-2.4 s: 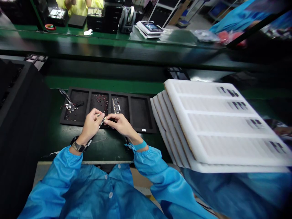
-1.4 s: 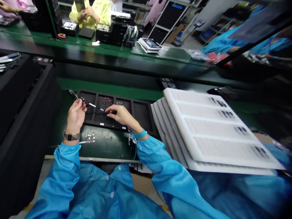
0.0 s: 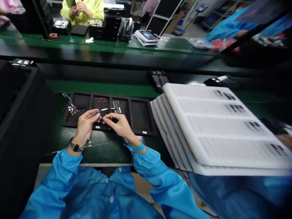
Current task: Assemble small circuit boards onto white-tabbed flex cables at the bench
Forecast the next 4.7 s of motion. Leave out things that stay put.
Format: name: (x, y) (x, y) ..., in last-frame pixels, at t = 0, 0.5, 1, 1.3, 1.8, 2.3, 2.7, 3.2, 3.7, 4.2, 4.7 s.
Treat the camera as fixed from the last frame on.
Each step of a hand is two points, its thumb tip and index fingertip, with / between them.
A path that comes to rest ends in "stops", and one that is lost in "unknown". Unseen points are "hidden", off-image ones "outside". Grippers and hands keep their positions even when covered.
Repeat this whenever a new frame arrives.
small circuit board with white-tabbed flex cable: (99, 114) (101, 118) (101, 119) (101, 119) (91, 95) (149, 78) (144, 82) stops
small circuit board with white-tabbed flex cable: (88, 144) (88, 144) (88, 144) (88, 144) (88, 144) (88, 144) (88, 144) (86, 145) (85, 144) (85, 142) (94, 133)
left hand: (101, 115)/(97, 110) (102, 116)/(98, 114) (103, 116)/(97, 115) (104, 117)/(98, 115) (95, 94)/(95, 90) (149, 78)/(148, 80) (140, 83)/(138, 82) (87, 145)/(88, 138) (87, 142)/(86, 142) (86, 141)/(85, 143) unknown
right hand: (103, 119)/(102, 121) (103, 120)/(102, 123) (102, 119)/(103, 122) (102, 120)/(103, 121) (126, 108)/(122, 106) (146, 101)/(144, 101) (142, 101)/(141, 102) (121, 108)/(122, 107) (123, 106)/(122, 110) (122, 106)/(121, 111) (116, 111)/(116, 111)

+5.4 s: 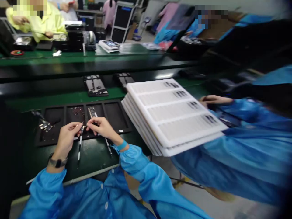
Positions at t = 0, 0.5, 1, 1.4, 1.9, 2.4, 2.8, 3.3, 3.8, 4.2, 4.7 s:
small circuit board with white-tabbed flex cable: (83, 128) (82, 132) (83, 135) (82, 134) (81, 134) (81, 135) (79, 133) (44, 124) (41, 125) (40, 124) (39, 123)
left hand: (84, 125)/(82, 125) (85, 126)/(83, 127) (87, 128)/(85, 129) (87, 128)/(84, 129) (87, 128)/(84, 129) (88, 129)/(84, 131) (82, 128)/(79, 129) (44, 121)/(41, 121) (42, 122)/(39, 122) (44, 122)/(38, 120) (40, 122)/(35, 119)
right hand: (86, 125)/(87, 127) (82, 132)/(86, 133) (83, 135)/(87, 136) (83, 134)/(87, 136) (82, 134)/(86, 136) (83, 135)/(86, 135) (81, 132)/(89, 132) (78, 117)/(76, 116) (72, 113)/(73, 114) (75, 115)/(74, 116) (75, 118)/(73, 120)

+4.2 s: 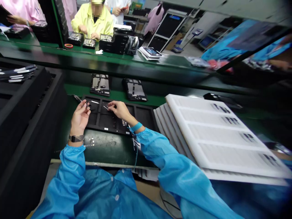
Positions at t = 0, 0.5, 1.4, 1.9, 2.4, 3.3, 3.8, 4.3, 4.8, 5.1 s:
small circuit board with white-tabbed flex cable: (87, 105) (87, 104) (106, 116) (110, 118) (111, 118) (104, 106) (110, 85) (106, 88) stops
left hand: (87, 104)/(85, 101) (85, 104)/(84, 100) (108, 112)/(105, 109) (110, 114)/(107, 113) (113, 115)/(108, 114) (107, 102)/(105, 99) (110, 90)/(113, 92) (108, 103)/(108, 101) (91, 143)/(92, 140) (90, 145)/(92, 142)
right hand: (109, 108)/(107, 108) (110, 110)/(108, 111) (109, 118)/(107, 119) (112, 119)/(111, 120) (112, 120)/(112, 121) (127, 115)/(127, 115) (136, 110)/(135, 115) (133, 115)/(131, 116) (129, 116)/(128, 119) (128, 117)/(127, 120)

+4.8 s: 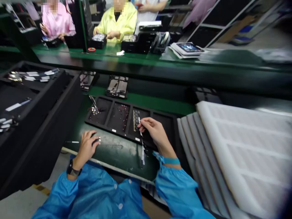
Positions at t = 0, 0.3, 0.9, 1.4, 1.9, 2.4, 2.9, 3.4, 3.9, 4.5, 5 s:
small circuit board with white-tabbed flex cable: (97, 141) (96, 140) (97, 141) (97, 141) (97, 140) (98, 140) (97, 140) (95, 140) (95, 139) (93, 139) (105, 125)
left hand: (97, 140)/(99, 138) (97, 141)/(99, 139) (98, 143)/(99, 141) (98, 143)/(100, 140) (98, 143)/(102, 139) (97, 143)/(101, 140) (98, 144)/(99, 138) (95, 142)/(95, 138) (94, 143)/(95, 141) (95, 141)/(93, 141) (111, 123)/(111, 123)

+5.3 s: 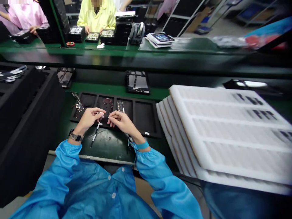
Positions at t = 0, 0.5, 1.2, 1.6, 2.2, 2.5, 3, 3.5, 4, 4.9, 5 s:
small circuit board with white-tabbed flex cable: (102, 117) (107, 116) (108, 121) (108, 122) (108, 119) (108, 119) (108, 120) (109, 122) (102, 120) (68, 125) (67, 125)
left hand: (106, 114)/(105, 113) (110, 112)/(108, 114) (112, 119)/(109, 121) (112, 119)/(109, 122) (110, 116)/(109, 118) (110, 117)/(109, 116) (111, 117)/(109, 117) (112, 120)/(109, 119) (103, 116)/(101, 116) (66, 128)/(66, 122) (68, 126)/(67, 122)
right hand: (107, 118)/(109, 118) (108, 117)/(110, 119) (109, 117)/(111, 120) (109, 119)/(110, 121) (111, 120)/(111, 122) (110, 120)/(110, 122) (110, 121)/(110, 122) (108, 122)/(111, 123) (116, 117)/(115, 116) (103, 110)/(103, 110) (104, 112)/(104, 113)

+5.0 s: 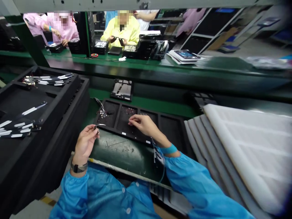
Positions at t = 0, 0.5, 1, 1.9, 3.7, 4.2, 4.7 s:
small circuit board with white-tabbed flex cable: (96, 129) (127, 121) (134, 125) (134, 127) hidden hidden hidden
left hand: (98, 130)/(95, 126) (130, 119)/(124, 116) (137, 123)/(131, 120) (138, 125)/(131, 122) unknown
right hand: (129, 121)/(129, 122) (132, 127)/(131, 130) (136, 127)/(134, 130) (136, 128)/(135, 130) outside outside outside

